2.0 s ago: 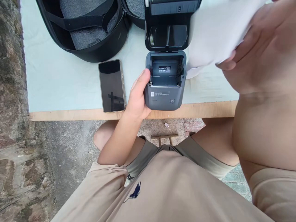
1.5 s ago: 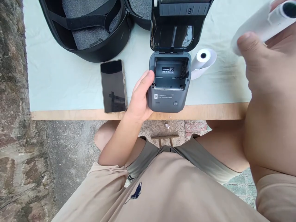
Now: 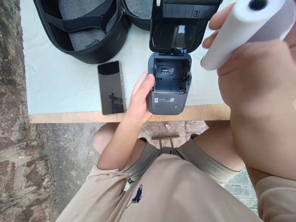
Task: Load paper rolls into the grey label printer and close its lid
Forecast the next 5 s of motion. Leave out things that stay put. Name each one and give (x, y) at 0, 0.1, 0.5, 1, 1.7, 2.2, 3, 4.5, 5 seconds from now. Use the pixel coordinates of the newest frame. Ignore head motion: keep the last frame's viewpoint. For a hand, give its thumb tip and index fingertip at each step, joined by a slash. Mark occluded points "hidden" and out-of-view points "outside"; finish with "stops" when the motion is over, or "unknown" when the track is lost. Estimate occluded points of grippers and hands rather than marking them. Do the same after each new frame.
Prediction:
grey label printer: (169, 82) (171, 82) (168, 83) (169, 83) (165, 80) (164, 79) (164, 79) (169, 82) (165, 82)
thick paper roll with narrow core: hidden hidden (177, 74) (171, 75) (164, 78) (165, 77) (165, 80) (170, 86) (167, 99)
left hand: (152, 70)/(165, 69) (155, 72)/(164, 69) (157, 72)/(165, 69) (161, 72)/(166, 70) (159, 82)/(159, 70) (162, 90)/(156, 68) (160, 83)/(153, 67) (167, 101)/(157, 63) (165, 95)/(155, 67)

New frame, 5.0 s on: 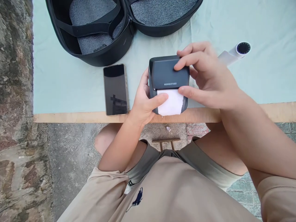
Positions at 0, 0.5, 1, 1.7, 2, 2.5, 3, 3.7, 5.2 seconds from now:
thin paper roll with wide black core: (235, 54) (235, 54) (235, 54) (235, 54) (235, 54) (235, 54) (235, 54) (235, 54) (251, 32)
thick paper roll with narrow core: (170, 101) (170, 111) (171, 106) (168, 105) (172, 84) (173, 85) (245, 43) (199, 64) (201, 66)
left hand: (168, 96)/(159, 71) (165, 93)/(165, 75) (141, 71)/(165, 70) (144, 74)/(159, 76) (152, 73)/(168, 73) (157, 73)/(169, 72) (146, 72)/(167, 72) (147, 72)/(168, 71) (152, 72)/(169, 69)
right hand: (179, 92)/(174, 73) (172, 94)/(174, 61) (190, 69)/(177, 52) (173, 95)/(168, 49) (203, 35)/(206, 33) (179, 82)/(174, 75) (230, 44)/(229, 32) (190, 79)/(191, 51) (234, 41)/outside

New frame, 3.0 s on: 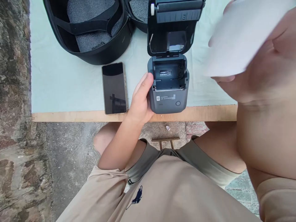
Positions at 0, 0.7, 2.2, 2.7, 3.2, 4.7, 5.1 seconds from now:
thin paper roll with wide black core: (241, 48) (241, 48) (250, 29) (178, 71) (167, 77) (172, 86) (171, 100)
thick paper roll with narrow core: (243, 38) (198, 62) stops
left hand: (145, 70)/(165, 70) (146, 70)/(166, 69) (151, 70)/(168, 67) (158, 72)/(166, 71) (150, 69)/(163, 69) (174, 98)/(158, 61) (170, 95)/(156, 63)
right hand: (228, 40)/(228, 28) (189, 78)/(190, 49) (233, 38)/outside (180, 76)/(172, 62) (173, 74)/(169, 81) (199, 48)/(190, 22) (181, 85)/(178, 70)

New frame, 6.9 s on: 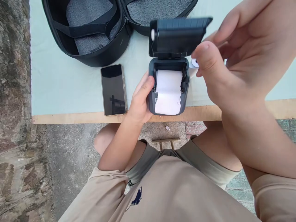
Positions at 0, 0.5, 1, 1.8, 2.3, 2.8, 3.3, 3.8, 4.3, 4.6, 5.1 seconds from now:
grey label printer: (169, 83) (170, 86) (169, 85) (169, 85) (167, 83) (167, 84) (170, 86) (169, 86) (167, 85) (166, 84) (163, 81)
thin paper roll with wide black core: (169, 83) (172, 86) (252, 20) (220, 50) stops
thick paper roll with narrow core: (194, 65) (194, 65) (194, 65) (194, 65) (198, 57) hidden (176, 73) (170, 78) (166, 81) (165, 82) (161, 83)
left hand: (153, 73)/(166, 70) (157, 74)/(169, 69) (154, 73)/(166, 67) (153, 73)/(165, 69) (148, 74)/(163, 72) (149, 73)/(162, 67) (158, 75)/(164, 66) (158, 76)/(166, 66) (157, 74)/(162, 68) (168, 84)/(160, 70) (167, 86)/(158, 71)
right hand: (203, 45)/(202, 49) (177, 86)/(173, 76) (260, 13)/(237, 11) (213, 65)/(221, 23) (190, 72)/(192, 38) (214, 44)/(204, 30) (180, 77)/(187, 73) (178, 77)/(175, 77) (176, 86)/(172, 89) (168, 96)/(169, 93) (172, 89)/(177, 57)

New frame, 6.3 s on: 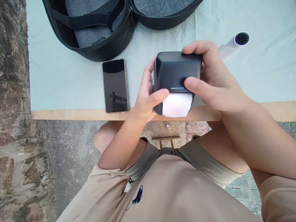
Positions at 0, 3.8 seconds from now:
thick paper roll with narrow core: (177, 105) (186, 83)
left hand: (172, 84)/(165, 59) (164, 71)/(177, 61)
right hand: (182, 84)/(182, 56) (193, 66)/(180, 62)

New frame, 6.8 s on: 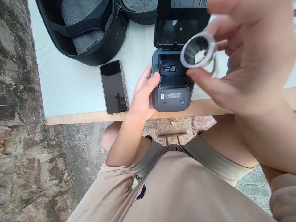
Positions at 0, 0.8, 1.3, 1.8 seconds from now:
thin paper roll with wide black core: (200, 52) (174, 74) (170, 78) (176, 82)
left hand: (158, 67)/(166, 61) (158, 70)/(167, 62) (168, 82)/(162, 64) (174, 87)/(152, 51)
right hand: (191, 70)/(197, 6) (185, 67)/(180, 68) (178, 85)/(177, 79) (214, 11)/outside

